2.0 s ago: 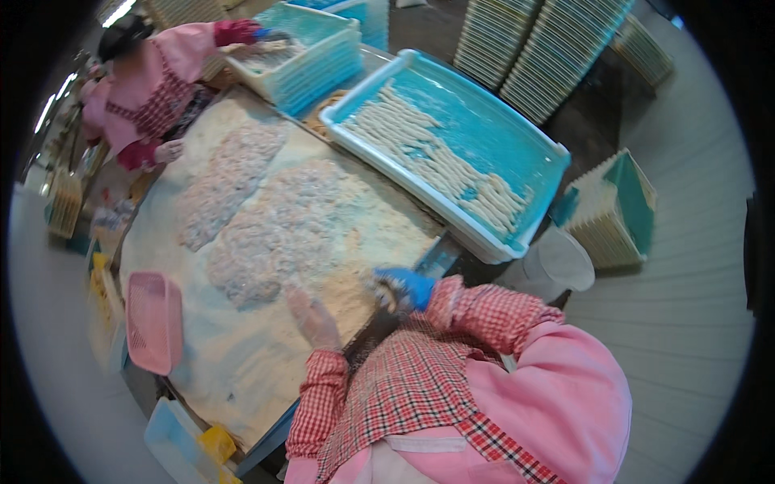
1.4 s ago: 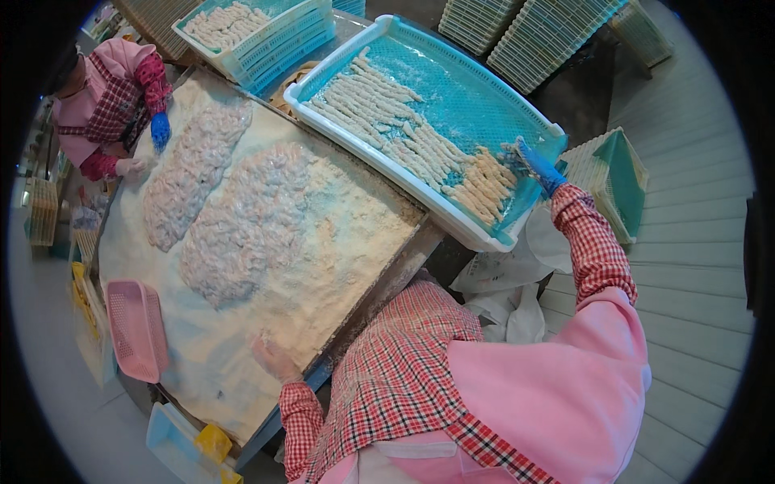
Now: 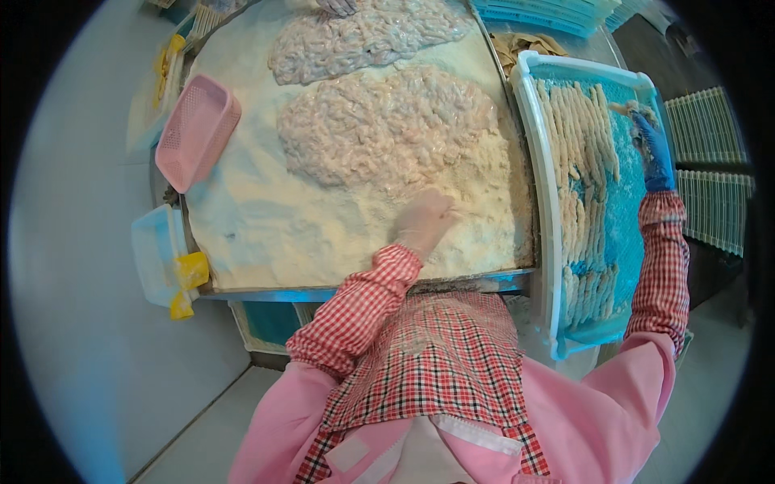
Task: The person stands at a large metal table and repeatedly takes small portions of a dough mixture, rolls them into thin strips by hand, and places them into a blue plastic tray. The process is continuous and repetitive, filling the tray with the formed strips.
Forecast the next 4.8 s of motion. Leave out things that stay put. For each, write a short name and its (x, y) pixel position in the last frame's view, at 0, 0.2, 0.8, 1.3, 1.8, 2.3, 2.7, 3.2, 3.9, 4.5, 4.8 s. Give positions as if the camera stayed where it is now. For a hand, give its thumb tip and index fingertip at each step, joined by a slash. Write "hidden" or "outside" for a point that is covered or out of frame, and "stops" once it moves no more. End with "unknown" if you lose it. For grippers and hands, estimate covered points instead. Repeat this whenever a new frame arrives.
floured dough strip: (627, 109) (529, 141) (444, 248) (419, 243) (399, 237) (402, 235) (441, 250) (619, 235) hidden hidden hidden
left hand: (450, 217)/(446, 203) (376, 231)/(372, 220) (417, 230)/(415, 214) (409, 247)/(409, 227) (415, 250)/(418, 220) (355, 228)/(347, 208) (366, 201)/(350, 175) (331, 173)/(337, 157) (350, 232)/(346, 222) (335, 231)/(327, 218) (354, 157)/(344, 151)
right hand: (632, 109)/(626, 105) (540, 152)/(533, 138) (458, 239)/(447, 230) (445, 218)/(425, 204) (424, 230)/(413, 206) (405, 213)/(388, 216) (451, 224)/(436, 222) (640, 217)/(623, 213) (375, 241)/(379, 215) (386, 231)/(379, 215) (431, 223)/(428, 207)

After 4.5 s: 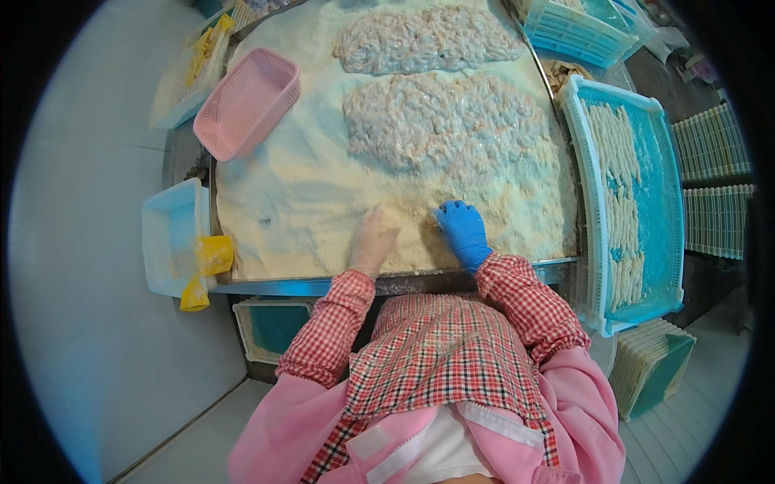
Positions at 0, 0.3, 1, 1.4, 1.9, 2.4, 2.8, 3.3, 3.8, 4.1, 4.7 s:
floured dough strip: (395, 225) hidden hidden hidden (385, 225) (358, 202) (385, 197) (385, 211) (420, 222) (422, 215) (475, 195)
left hand: (389, 223)/(380, 210) (417, 150)/(407, 143) (374, 195)/(370, 184) (402, 135)/(395, 132) (338, 230)/(334, 220) (357, 200)/(358, 198) (365, 228)/(360, 221) (375, 218)/(373, 197) (427, 244)/(421, 224) (438, 221)/(424, 192) (428, 172)/(417, 154)
right hand: (443, 223)/(438, 207) (492, 214)/(490, 199) (407, 229)/(398, 214) (495, 218)/(489, 201) (493, 217)/(481, 198) (479, 224)/(467, 204) (428, 236)/(420, 216) (433, 254)/(423, 240) (433, 205)/(420, 210) (425, 207)/(417, 203) (482, 167)/(467, 172)

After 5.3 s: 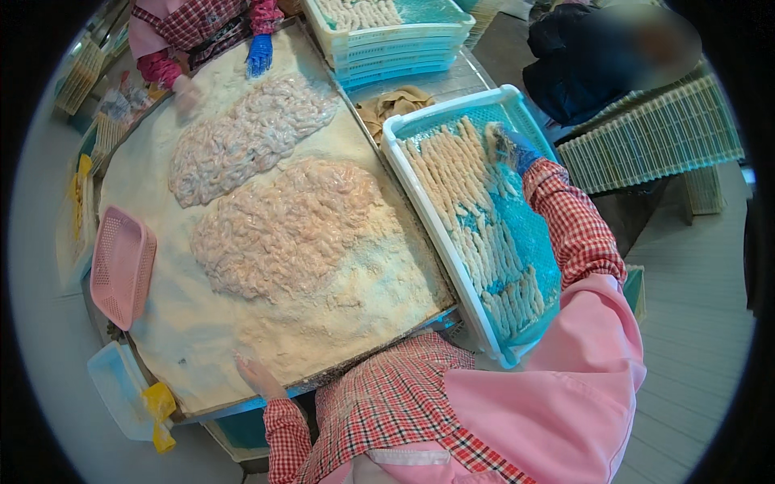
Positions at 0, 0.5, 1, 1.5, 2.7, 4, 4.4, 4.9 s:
floured dough strip: hidden hidden (215, 265) (270, 326) (277, 330) (323, 324) (521, 242) (512, 232)
left hand: (248, 360)/(235, 352) (215, 280)/(206, 265) (218, 269)/(215, 263) (253, 332)/(252, 324) (276, 340)/(269, 333) (311, 319)/(293, 295) (256, 308)/(237, 293) (249, 263)/(241, 259)
right hand: (498, 123)/(489, 130) (499, 139)/(493, 133) (519, 178)/(518, 163) (346, 293)/(334, 274) (342, 293)/(340, 294) (330, 302)/(313, 305) (518, 217)/(509, 213) (537, 213)/(526, 212)

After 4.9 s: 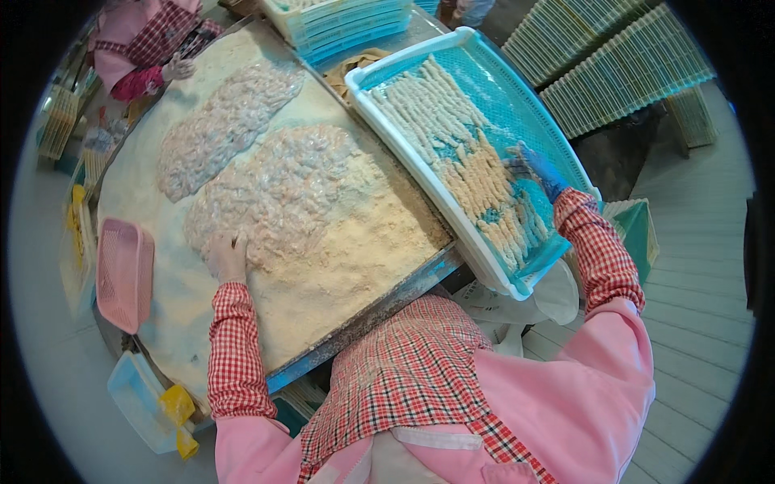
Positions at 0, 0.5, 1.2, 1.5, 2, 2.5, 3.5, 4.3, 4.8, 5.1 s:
floured dough strip: hidden (259, 302) (258, 300) (252, 321) (234, 322) (276, 310) (430, 109) (480, 99) hidden hidden
left hand: (243, 240)/(235, 237) (270, 340)/(271, 329) (249, 307)/(244, 303) (255, 342)/(248, 333) (241, 332)/(235, 329) (285, 323)/(270, 309) (240, 290)/(232, 283) (263, 287)/(256, 280) (262, 318)/(252, 307) (270, 314)/(258, 302)
right hand: (521, 141)/(511, 145) (346, 263)/(330, 237) (286, 315)/(273, 309) (334, 254)/(315, 249) (320, 309)/(299, 307) (281, 303)/(279, 309) (426, 91)/(409, 99) (490, 71)/(476, 83) (415, 139)/(405, 138) (331, 279)/(323, 274)

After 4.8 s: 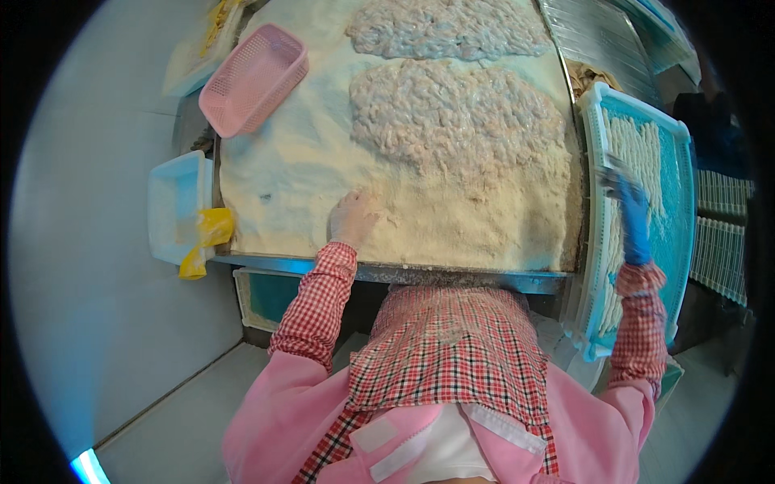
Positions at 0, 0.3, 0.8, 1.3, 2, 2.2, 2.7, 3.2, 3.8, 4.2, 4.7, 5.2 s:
floured dough strip: (366, 200) (384, 204) (387, 199) (409, 204) (445, 222) (449, 234) (657, 267) hidden hidden hidden hidden hidden
floured dough strip: hidden hidden hidden hidden hidden hidden hidden (378, 141) (368, 207) (365, 214) (410, 215) (450, 218)
left hand: (365, 208)/(361, 192) (378, 211)/(373, 192) (379, 209)/(377, 204) (398, 198)/(390, 179) (445, 213)/(439, 181) (430, 211)/(425, 181) (361, 145)/(354, 144) (365, 142)/(366, 138) (363, 204)/(351, 203) (362, 215)/(356, 206) (403, 219)/(395, 202) (449, 168)/(434, 142)
right hand: (618, 177)/(607, 168) (467, 223)/(460, 213) (438, 215)/(434, 208) (446, 218)/(445, 203) (449, 200)/(432, 188) (459, 206)/(438, 202) (665, 246)/(655, 243) (669, 255)/(663, 247) (412, 219)/(403, 206) (441, 231)/(426, 221) (418, 192)/(406, 202) (466, 192)/(444, 186)

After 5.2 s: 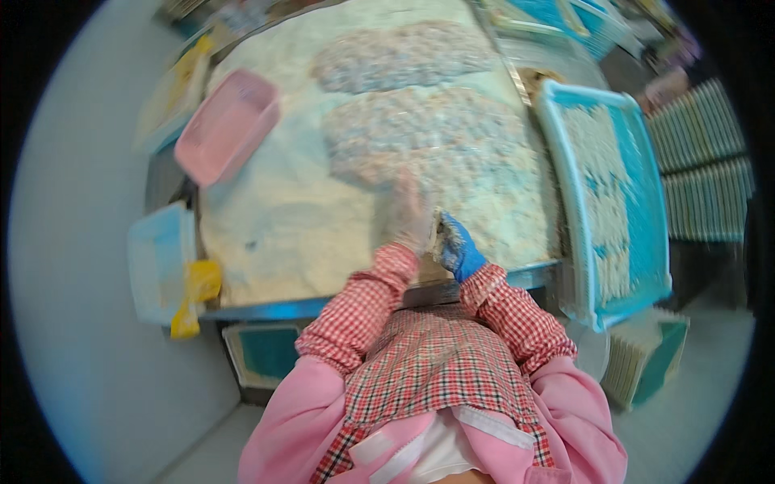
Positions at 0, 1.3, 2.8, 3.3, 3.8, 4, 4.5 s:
floured dough strip: (437, 235) (622, 213) hidden hidden hidden hidden hidden
floured dough strip: hidden hidden (377, 239) (371, 237) (390, 228) (385, 229) (383, 240)
left hand: (429, 187)/(410, 166) (356, 220)/(356, 204) (349, 240)/(348, 231) (373, 249)/(369, 233) (398, 241)/(378, 226) (388, 239)/(377, 231) (370, 227)/(377, 230)
right hand: (447, 207)/(426, 207) (629, 201)/(624, 190) (492, 221)/(494, 204) (484, 214)/(481, 207) (491, 214)/(486, 194) (474, 218)/(456, 204) (468, 191)/(454, 197)

